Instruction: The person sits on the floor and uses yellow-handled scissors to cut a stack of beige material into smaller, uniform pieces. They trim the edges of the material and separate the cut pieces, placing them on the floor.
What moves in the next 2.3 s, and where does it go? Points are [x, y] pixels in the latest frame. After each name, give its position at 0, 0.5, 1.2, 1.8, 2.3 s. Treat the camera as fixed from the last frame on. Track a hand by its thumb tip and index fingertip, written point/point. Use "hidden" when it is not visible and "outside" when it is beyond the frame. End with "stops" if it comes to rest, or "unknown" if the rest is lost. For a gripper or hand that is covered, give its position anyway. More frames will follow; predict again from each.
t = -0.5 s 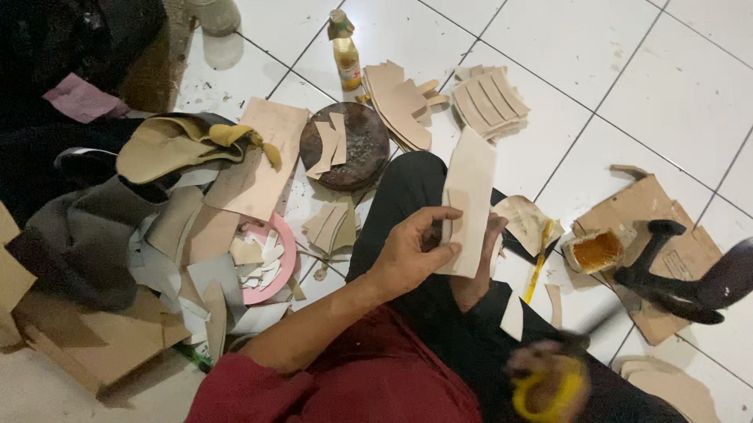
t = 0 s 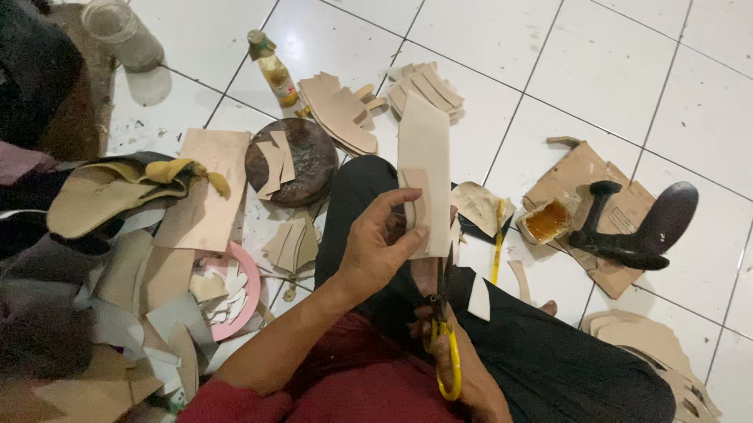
yellow-handled scissors: [442, 329] [446, 317] [451, 311] [459, 308] [448, 314]
beige material strip with stacked pattern piece: [425, 182] [445, 192] [460, 220] [458, 240] [435, 254]
left hand: [423, 230]/[420, 197] [441, 240]/[440, 208] [448, 251]/[450, 234] [451, 272]/[461, 245] [414, 267]/[443, 255]
right hand: [441, 336]/[416, 313] [430, 315]/[429, 330] [439, 311]/[428, 316] [450, 304]/[435, 318] [439, 322]/[422, 311]

